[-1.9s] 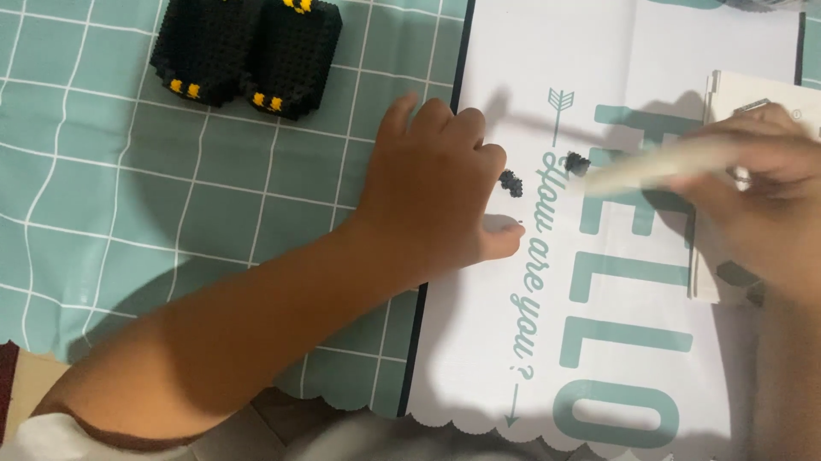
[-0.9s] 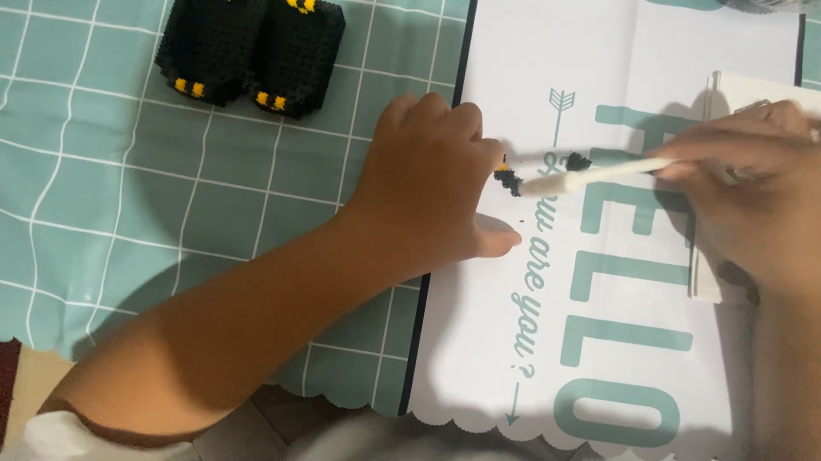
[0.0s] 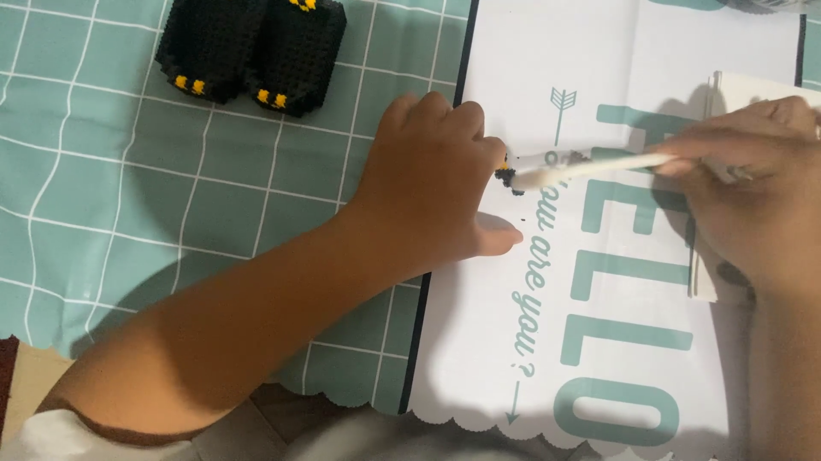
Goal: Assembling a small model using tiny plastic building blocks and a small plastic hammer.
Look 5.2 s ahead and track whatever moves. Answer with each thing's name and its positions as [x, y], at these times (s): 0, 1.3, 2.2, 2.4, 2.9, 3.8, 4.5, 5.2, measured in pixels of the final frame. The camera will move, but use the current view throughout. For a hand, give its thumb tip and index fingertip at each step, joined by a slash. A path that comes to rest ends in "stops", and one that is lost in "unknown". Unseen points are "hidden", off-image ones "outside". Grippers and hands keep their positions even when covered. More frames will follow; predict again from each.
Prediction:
small white plastic hammer: [590, 169] [660, 92] stops
small black and yellow block assembly: [507, 173] [539, 237] [542, 235] [540, 235] [537, 233] stops
tiny black block: [580, 165] [580, 165] [587, 216] [587, 216] [586, 225] [554, 230] stops
left hand: [510, 237]/[472, 185] [527, 252]/[526, 214] [530, 261]/[533, 219] [536, 261]/[540, 219] [535, 253]/[541, 217] [533, 249]/[527, 219] stops
right hand: [669, 162]/[651, 151] [578, 188]/[597, 151] [597, 228]/[600, 212] [593, 233]/[600, 212] [584, 235]/[600, 227] [574, 240]/[570, 234] stops

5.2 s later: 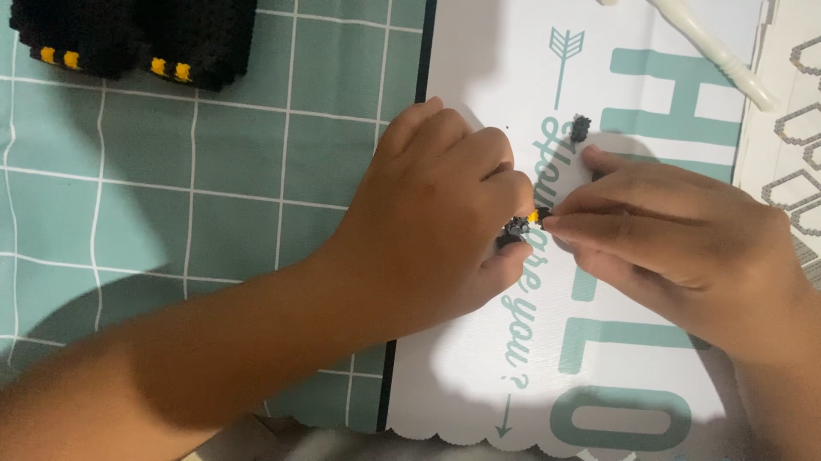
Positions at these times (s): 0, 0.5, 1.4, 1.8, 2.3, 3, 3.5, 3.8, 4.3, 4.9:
small white plastic hammer: [695, 33] [695, 33] [652, 161] [711, 159] [651, 164] [643, 163] [629, 157] [665, 159] [659, 158] [650, 123]
small black and yellow block assembly: [521, 224] [521, 224] [517, 185] [518, 186] [519, 186] [517, 185] [514, 186] [519, 183] stops
left hand: [523, 243]/[509, 213] [519, 240]/[511, 213] [504, 214]/[503, 181] stops
right hand: [573, 243]/[568, 235] [570, 243]/[563, 226] [738, 149]/[708, 125] [718, 112]/[726, 117] [699, 107]/[709, 115] [688, 124]/[707, 115] [699, 112]/[713, 115] [705, 120]/[731, 103] [715, 111]/[732, 105] [737, 80]/[764, 75]

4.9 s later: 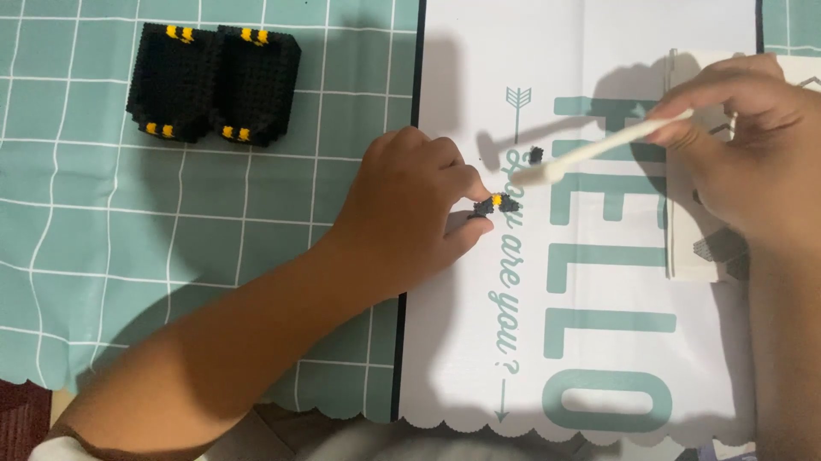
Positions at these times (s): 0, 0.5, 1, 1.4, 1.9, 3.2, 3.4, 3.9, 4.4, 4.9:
small white plastic hammer: [590, 151] [607, 80] stops
small black and yellow block assembly: [495, 204] [494, 205] [496, 211] [501, 217] [504, 231] [502, 231] [502, 233] [500, 237] stops
tiny black block: [536, 155] [536, 155] [542, 170] [547, 181] [552, 196] [531, 222] [523, 228] [530, 226] [537, 224] [532, 218]
left hand: [484, 227]/[476, 202] [482, 227]/[474, 203] [488, 235]/[472, 213] [480, 236]/[511, 202] [495, 263]/[496, 213] [501, 266]/[497, 214] [501, 266]/[500, 214] [500, 266]/[495, 216] [495, 265]/[495, 219] [496, 259]/[489, 224]
right hand: [648, 116]/[664, 111] [644, 117]/[668, 82] [549, 237]/[527, 162] [555, 190]/[547, 174] [545, 214]/[545, 187] [537, 234]/[526, 217] [528, 242]/[525, 224] [519, 243]/[508, 227] [541, 231]/[539, 222] [538, 230]/[534, 215]

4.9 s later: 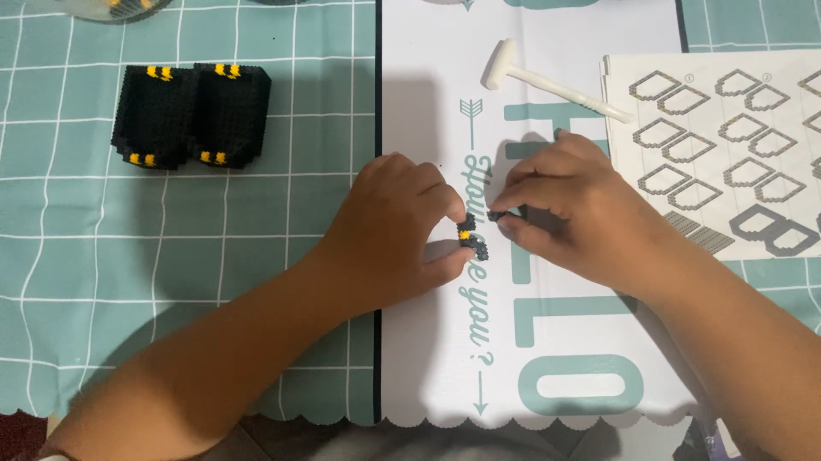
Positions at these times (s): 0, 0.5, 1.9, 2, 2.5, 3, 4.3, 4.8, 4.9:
tiny black block: [495, 215] [497, 218] [486, 234] [485, 232] stops
left hand: [464, 256]/[454, 222] [466, 255]/[464, 208] [469, 250]/[455, 219] [466, 247]/[451, 217] [472, 254]/[453, 216] [471, 248]/[456, 214] [461, 235]/[456, 222] [480, 239]/[460, 222] [481, 238]/[459, 224]
right hand: [500, 225]/[494, 211] [505, 227]/[486, 207] [498, 244]/[496, 230] [496, 242]/[497, 232] [493, 234]/[496, 225] [495, 233]/[496, 223] [497, 228]/[497, 219] [499, 224]/[501, 226] [500, 224]/[500, 226]

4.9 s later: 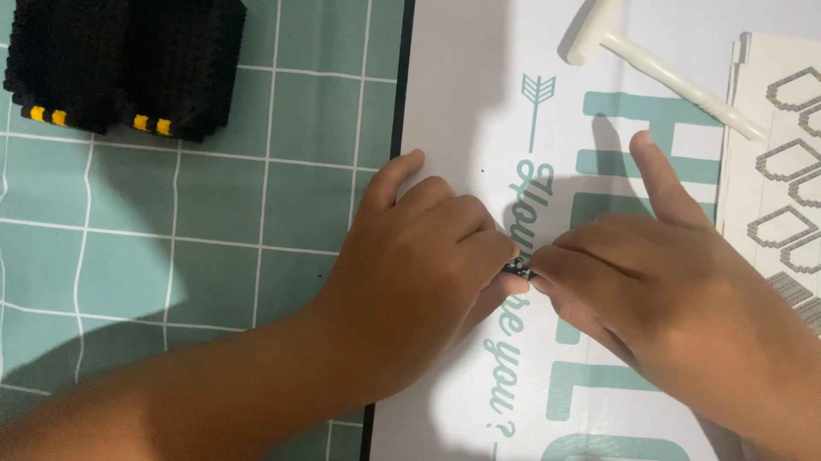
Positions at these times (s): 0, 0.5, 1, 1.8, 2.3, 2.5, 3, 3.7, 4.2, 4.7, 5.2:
small white plastic hammer: [663, 74] [663, 74] [654, 72] [644, 239] [656, 250] [689, 247] [692, 261] [654, 233] [654, 183] [597, 194] [637, 152]
small black and yellow block assembly: [516, 268] [515, 268] [496, 262] [497, 258] [497, 258] [499, 257] [498, 258] [502, 245] stops
left hand: [525, 284]/[498, 263] [517, 289]/[500, 259] [479, 295]/[478, 254] [477, 282]/[475, 257] [476, 286]/[463, 263] [474, 286]/[465, 263] [474, 286]/[462, 262] [475, 284]/[464, 260] [475, 284]/[468, 253] [478, 286]/[462, 187] [473, 288]/[494, 177]
right hand: [557, 273]/[558, 278] [557, 284]/[556, 265] [705, 129]/[714, 87] [655, 185]/[668, 188] [647, 185]/[662, 191] [660, 174]/[668, 189] [651, 175]/[668, 193] [663, 172]/[677, 179] [688, 150]/[717, 141] [671, 222]/[670, 221] [648, 197]/[666, 202]

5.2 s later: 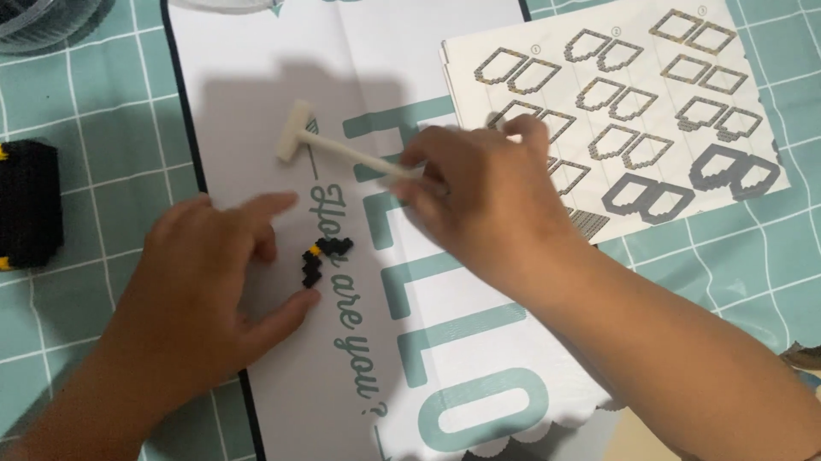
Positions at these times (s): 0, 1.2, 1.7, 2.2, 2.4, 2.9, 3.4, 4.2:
left hand: [312, 299]/[293, 206] [312, 298]/[310, 242] stops
right hand: [400, 182]/[414, 181] [389, 230]/[384, 192] [392, 229]/[385, 197] [394, 228]/[386, 201] [393, 229]/[384, 197] [394, 229]/[386, 197] [393, 231]/[379, 192] [396, 230]/[387, 203]

